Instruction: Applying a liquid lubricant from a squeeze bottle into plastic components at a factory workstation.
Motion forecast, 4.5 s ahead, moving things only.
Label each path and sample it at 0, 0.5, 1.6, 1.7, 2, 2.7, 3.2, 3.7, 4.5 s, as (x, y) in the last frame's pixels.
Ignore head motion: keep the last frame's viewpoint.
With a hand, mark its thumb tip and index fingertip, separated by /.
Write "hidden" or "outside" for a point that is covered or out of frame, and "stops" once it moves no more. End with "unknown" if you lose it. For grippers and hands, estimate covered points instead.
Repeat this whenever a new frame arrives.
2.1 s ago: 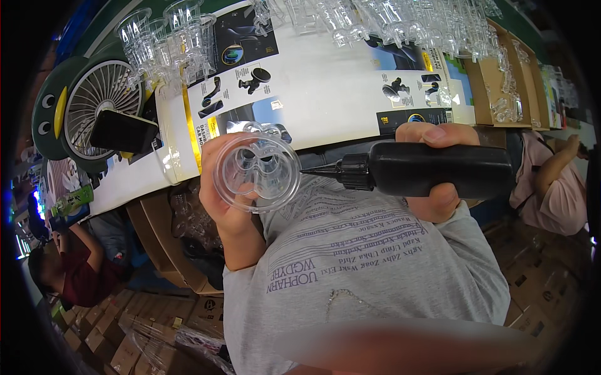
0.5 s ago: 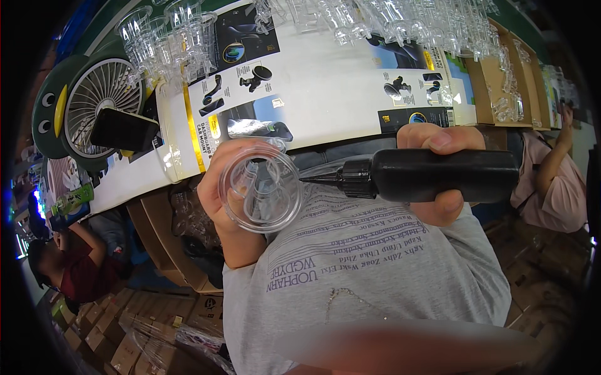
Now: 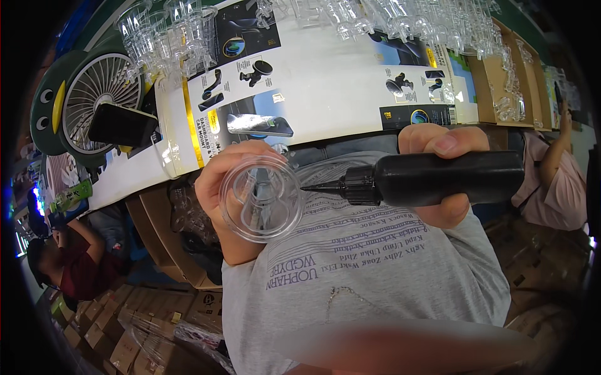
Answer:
black squeeze bottle: (439, 179) (437, 178) (427, 181) (427, 180) (423, 179) (410, 167) (405, 161) (391, 151) (377, 145)
clear plastic figure legs with round rim: (262, 196) (264, 205) (266, 232) (266, 232) (265, 236) (268, 246) (271, 250) (274, 253) (281, 256)
left hand: (248, 189)/(258, 157) (246, 207)/(264, 169) (252, 232)/(285, 206) (252, 234)/(286, 208) (246, 225)/(289, 214) (256, 231)/(297, 225) (259, 234)/(295, 229) (265, 236)/(300, 232) (271, 234)/(306, 234)
right hand: (446, 221)/(436, 135) (448, 218)/(428, 133) (442, 220)/(407, 141) (443, 220)/(408, 142) (433, 215)/(395, 143) (432, 187)/(371, 136) (427, 177)/(365, 131) (432, 165)/(361, 110) (408, 154)/(335, 110)

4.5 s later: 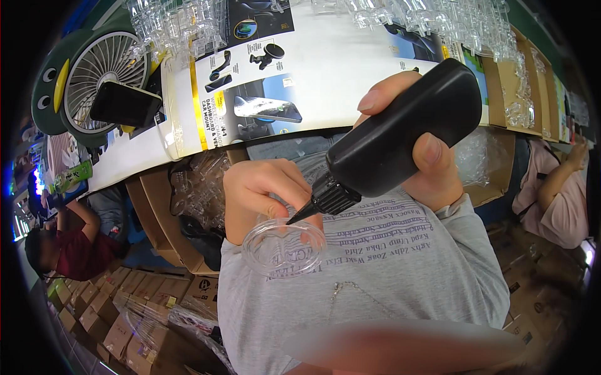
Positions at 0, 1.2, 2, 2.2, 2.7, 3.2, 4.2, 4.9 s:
black squeeze bottle: (398, 134) (360, 133) (377, 131) (377, 108) (271, 44) (271, 61) (435, 89) (482, 78)
clear plastic figure legs with round rim: (284, 246) (272, 241) (268, 239) (264, 231) (222, 223) (212, 221) (216, 175) (292, 103)
left hand: (275, 222)/(311, 224) (264, 221)/(306, 227) (256, 223)/(299, 224) (252, 215)/(299, 215) (208, 207)/(247, 206) (197, 208)/(236, 200) (186, 168)/(206, 142) (275, 104)/(244, 96)
right hand: (435, 145)/(354, 95) (408, 134)/(344, 93) (420, 130)/(349, 92) (416, 93)/(349, 65) (295, 69)/(257, 29) (303, 83)/(260, 56) (423, 107)/(416, 96) (467, 114)/(474, 104)

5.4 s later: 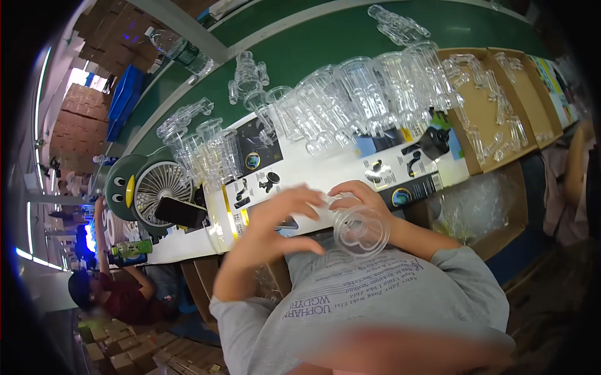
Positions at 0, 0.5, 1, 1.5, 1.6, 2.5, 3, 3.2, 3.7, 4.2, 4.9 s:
clear plastic figure legs with round rim: (357, 225) (335, 217) (334, 216) (335, 210) (330, 219) (327, 249) (326, 252) (325, 253) (310, 240) (227, 47) (214, 90)
clear plastic figure torso with arms: (248, 78) (252, 76) (224, 46) (190, 186) (206, 211) (230, 223) (227, 260) (235, 265) (212, 271) outside (275, 56)
left hand: (322, 247)/(313, 220) (247, 58)/(230, 59) (227, 26)/(200, 26) (116, 196)/(123, 134) (140, 218)/(144, 162) (167, 226)/(175, 166) (182, 300)/(160, 216) (188, 312)/(159, 223) (182, 331)/(115, 253) outside (283, 57)/(279, 35)
right hand: (342, 234)/(334, 205) (345, 220)/(345, 196) (344, 223)/(339, 199) (335, 248)/(317, 232) (330, 256)/(313, 244) (326, 274)/(313, 264) (319, 277)/(308, 243) (314, 268)/(310, 236) (308, 266)/(293, 227) (357, 189)/(356, 184) (355, 196)/(354, 192)

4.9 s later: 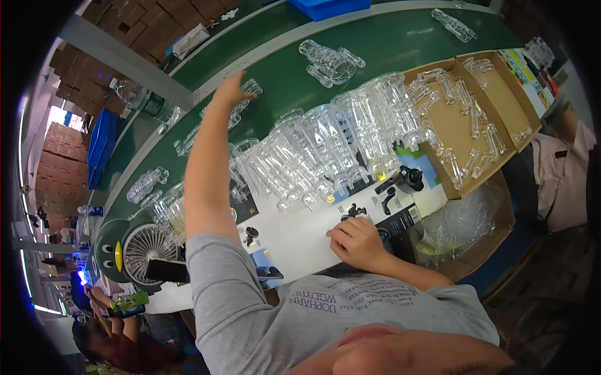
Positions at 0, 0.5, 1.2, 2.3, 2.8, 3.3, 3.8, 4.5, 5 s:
black squeeze bottle: (410, 179) (410, 179) (410, 179) (355, 233) (340, 236) (340, 291) (326, 299) (321, 310) (332, 302)
clear plastic figure torso with arms: (242, 99) (243, 125) (243, 125) hidden hidden hidden hidden hidden hidden
clear plastic figure legs with round rim: hidden hidden (251, 259) (257, 276) (256, 277) (265, 286) (265, 292) (260, 285) (258, 288)
left hand: (251, 97)/(245, 74) (275, 132)/(263, 137) (214, 249)/(215, 229) (253, 288)/(244, 248) (276, 289)/(253, 257) (285, 282)/(260, 265) (284, 280)/(253, 270) (276, 273)/(246, 266) (274, 276)/(242, 271)
right hand: (335, 239)/(334, 236) (339, 235)/(336, 234) (424, 178)/(388, 168) (419, 232)/(364, 209) (391, 233)/(345, 206) (381, 290)/(356, 253) (351, 298)/(342, 261) (339, 333)/(348, 297) (346, 309)/(357, 261)

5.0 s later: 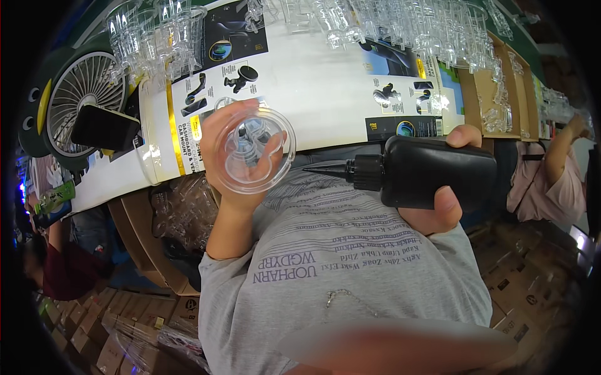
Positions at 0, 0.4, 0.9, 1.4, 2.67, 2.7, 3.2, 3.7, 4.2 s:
black squeeze bottle: (430, 172) (424, 161) (425, 162) (436, 158) (428, 161) (426, 161) (424, 161) (424, 159) (430, 157)
clear plastic figure legs with round rim: (254, 147) (256, 153) (258, 155) (251, 148) (253, 156) (254, 156) (256, 158) stops
left hand: (282, 133)/(239, 108) (285, 138)/(242, 113) (287, 138)/(255, 112) (283, 134)/(238, 108) (283, 135)/(252, 115) (283, 135)/(255, 116) (289, 136)/(254, 120) (290, 140)/(248, 119) (293, 141)/(256, 119)
right hand: (435, 191)/(449, 129) (446, 166)/(431, 111) (443, 168)/(433, 112) (385, 205)/(461, 125) (446, 172)/(443, 113) (437, 168)/(436, 113) (426, 165)/(430, 112) (427, 162)/(429, 108) (441, 162)/(437, 108)

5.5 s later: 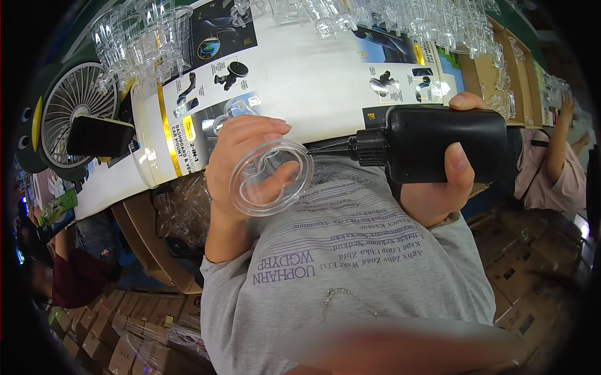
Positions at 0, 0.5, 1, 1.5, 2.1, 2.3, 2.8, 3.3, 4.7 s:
black squeeze bottle: (439, 144) (435, 144) (424, 147) (420, 150) (418, 153) (420, 153) (426, 156) (428, 160) (426, 166)
clear plastic figure legs with round rim: (264, 169) (267, 176) (267, 191) (274, 204) (276, 212) (277, 214) (281, 216) (279, 219) (273, 227)
left hand: (301, 160)/(276, 134) (295, 181)/(286, 144) (281, 212)/(291, 169) (273, 231)/(294, 190) (271, 251)/(297, 210) (269, 253)/(301, 216) (265, 252)/(302, 219) (259, 256)/(297, 226) (256, 258)/(293, 234)
right hand: (457, 151)/(455, 91) (445, 147)/(445, 88) (432, 153)/(429, 93) (428, 154)/(424, 94) (428, 163)/(420, 96) (430, 162)/(420, 97) (431, 158)/(430, 97) (438, 164)/(438, 101) (436, 180)/(422, 108)

